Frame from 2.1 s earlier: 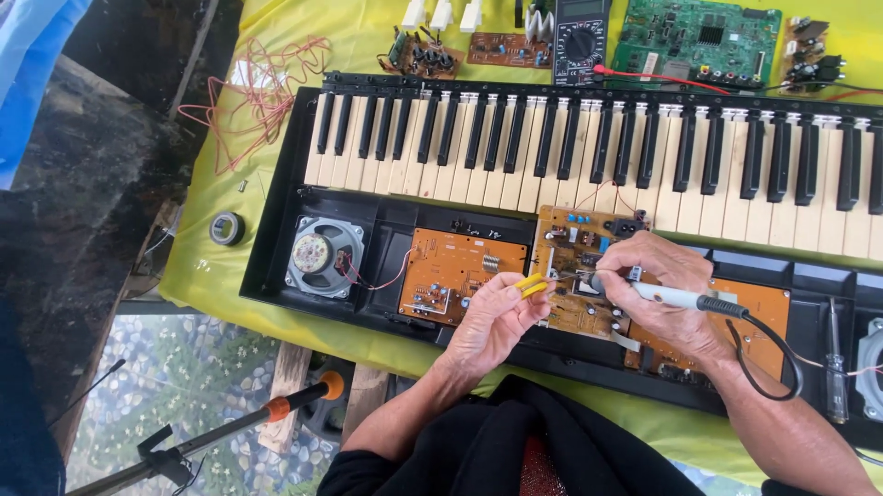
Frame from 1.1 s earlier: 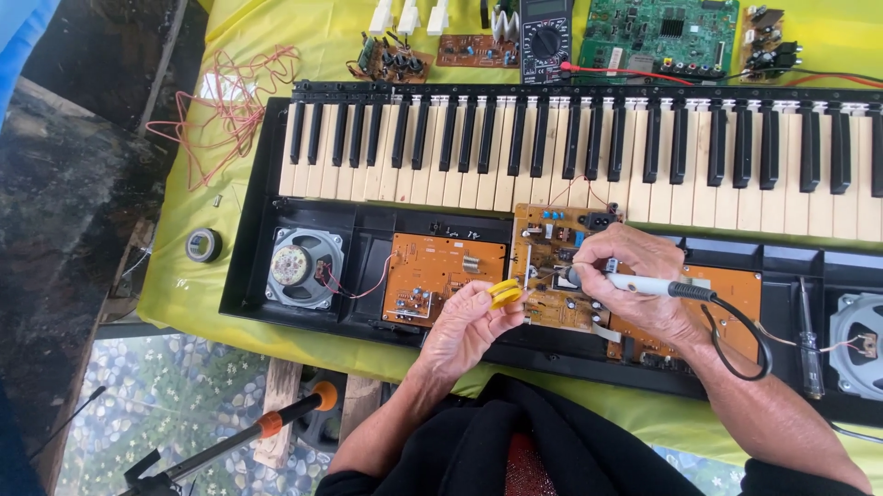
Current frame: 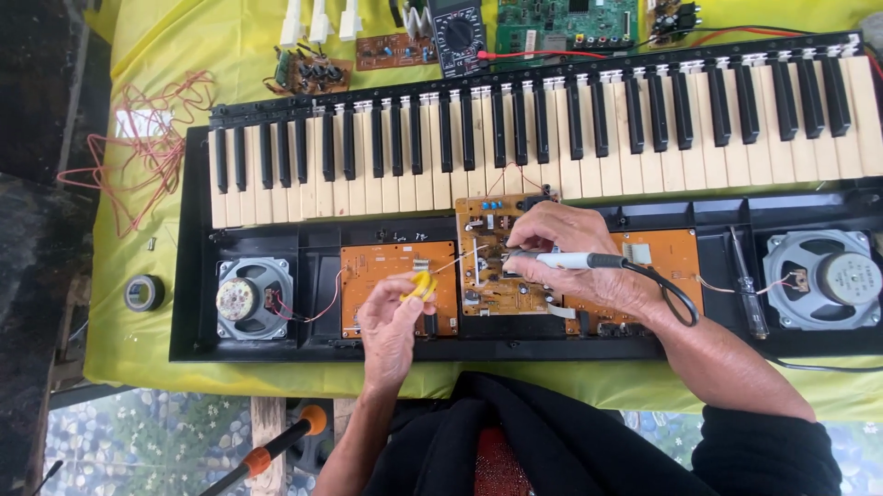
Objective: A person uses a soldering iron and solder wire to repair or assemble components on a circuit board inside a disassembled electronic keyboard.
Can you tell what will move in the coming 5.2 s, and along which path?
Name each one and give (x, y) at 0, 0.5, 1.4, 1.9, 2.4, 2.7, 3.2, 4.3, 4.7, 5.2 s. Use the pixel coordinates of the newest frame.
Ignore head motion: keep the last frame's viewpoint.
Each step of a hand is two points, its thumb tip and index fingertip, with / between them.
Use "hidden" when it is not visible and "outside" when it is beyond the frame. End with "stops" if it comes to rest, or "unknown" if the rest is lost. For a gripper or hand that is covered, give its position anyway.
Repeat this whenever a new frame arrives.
white soldering iron: (563, 259) (595, 252) (631, 238) (597, 252) (584, 252) (578, 250) (584, 249) stops
yellow solder wire spool: (422, 287) (418, 280) (466, 226) (469, 237) (467, 239) (468, 238) (464, 235) (463, 234) (463, 233) (455, 230)
left hand: (418, 297)/(414, 289) (434, 296)/(418, 284) (471, 237)/(469, 221) (475, 246)/(470, 231) (471, 244)/(468, 232) (472, 242)/(468, 231) (468, 240)/(463, 228) (468, 239)/(463, 226) (468, 238)/(464, 226) (463, 237)/(458, 220)
right hand: (509, 259)/(513, 246) (546, 266)/(540, 257) (574, 217)/(581, 222) (550, 223)/(559, 223) (543, 227)/(547, 227) (537, 227)/(542, 224) (541, 225)/(548, 224) (539, 220)/(546, 217) (539, 219)/(543, 218) (541, 225)/(546, 226)

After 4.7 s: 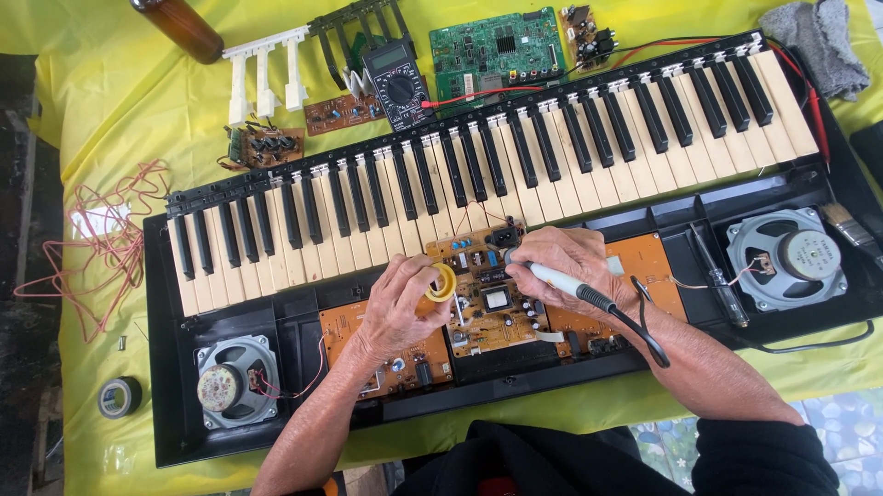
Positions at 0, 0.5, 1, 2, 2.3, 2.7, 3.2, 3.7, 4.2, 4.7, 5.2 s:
white soldering iron: (553, 277) (559, 281) (563, 282) (563, 292) (564, 290) (564, 289) (566, 287) (566, 288) (566, 291) (579, 289) (563, 291)
yellow solder wire spool: (439, 282) (431, 281) (423, 286) (423, 289) (425, 287) (428, 289) (429, 291) (430, 294) (431, 294) (447, 324) (455, 320)
left hand: (445, 285)/(438, 276) (440, 286)/(432, 270) (436, 295)/(424, 277) (435, 298)/(424, 278) (436, 296)/(426, 278) (439, 299)/(427, 281) (440, 301)/(427, 285) (443, 303)/(430, 287) (446, 303)/(431, 286) (454, 329)/(447, 318) (466, 325)/(452, 311)
right hand: (508, 260)/(512, 259) (512, 265)/(517, 265) (515, 266)/(519, 264) (508, 276)/(512, 269) (512, 275)/(514, 269) (510, 272)/(515, 267) (518, 272)/(520, 267) (515, 273)/(520, 267) (515, 276)/(518, 271) (526, 277)/(529, 273) (513, 274)/(516, 273)

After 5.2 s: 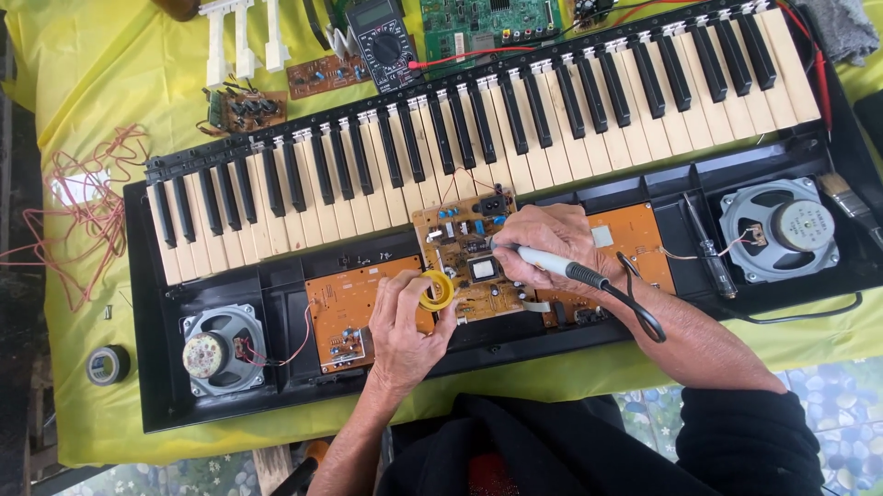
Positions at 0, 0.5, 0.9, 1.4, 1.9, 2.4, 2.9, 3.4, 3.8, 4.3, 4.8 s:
yellow solder wire spool: (436, 289) (439, 288) (433, 290) (429, 291) (426, 290) (428, 290) (425, 291) stops
left hand: (447, 294)/(432, 280) (457, 293)/(435, 280) (454, 295)/(427, 282) (448, 296)/(425, 295) (445, 293)/(421, 303) (450, 293)/(424, 303) (449, 295)/(424, 304) (443, 297)/(431, 296) (436, 305)/(425, 295) stops
right hand: (494, 242)/(496, 240) (489, 240)/(487, 240) (486, 245)/(483, 241) (488, 252)/(486, 241) (488, 247)/(487, 238) (486, 245)/(485, 237) (481, 247)/(480, 234) (479, 253)/(480, 251) (475, 257)/(499, 261) (477, 249)/(503, 262) (485, 246)/(505, 257)

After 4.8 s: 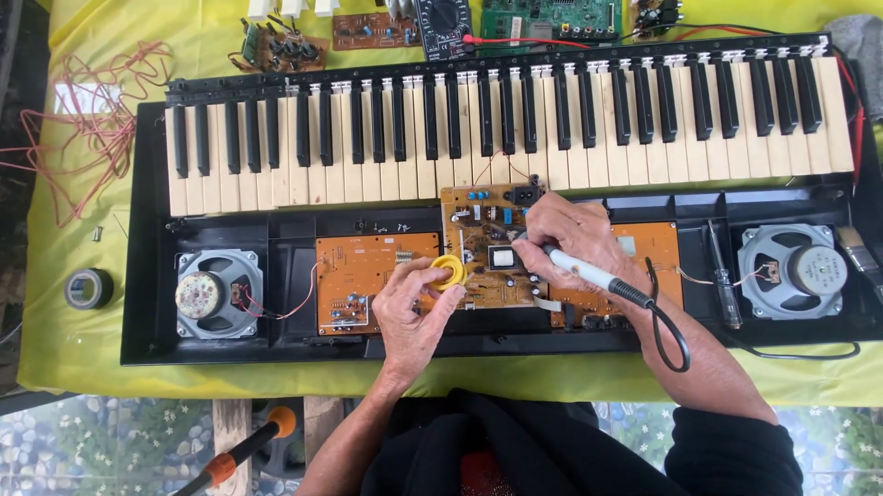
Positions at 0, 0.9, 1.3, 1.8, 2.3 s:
yellow solder wire spool: (446, 271) (452, 277) (456, 276) (462, 271) (465, 261)
left hand: (460, 285)/(447, 272) (471, 291)/(453, 282) (475, 289)/(457, 280) (482, 283)/(461, 277) (488, 273)/(467, 267)

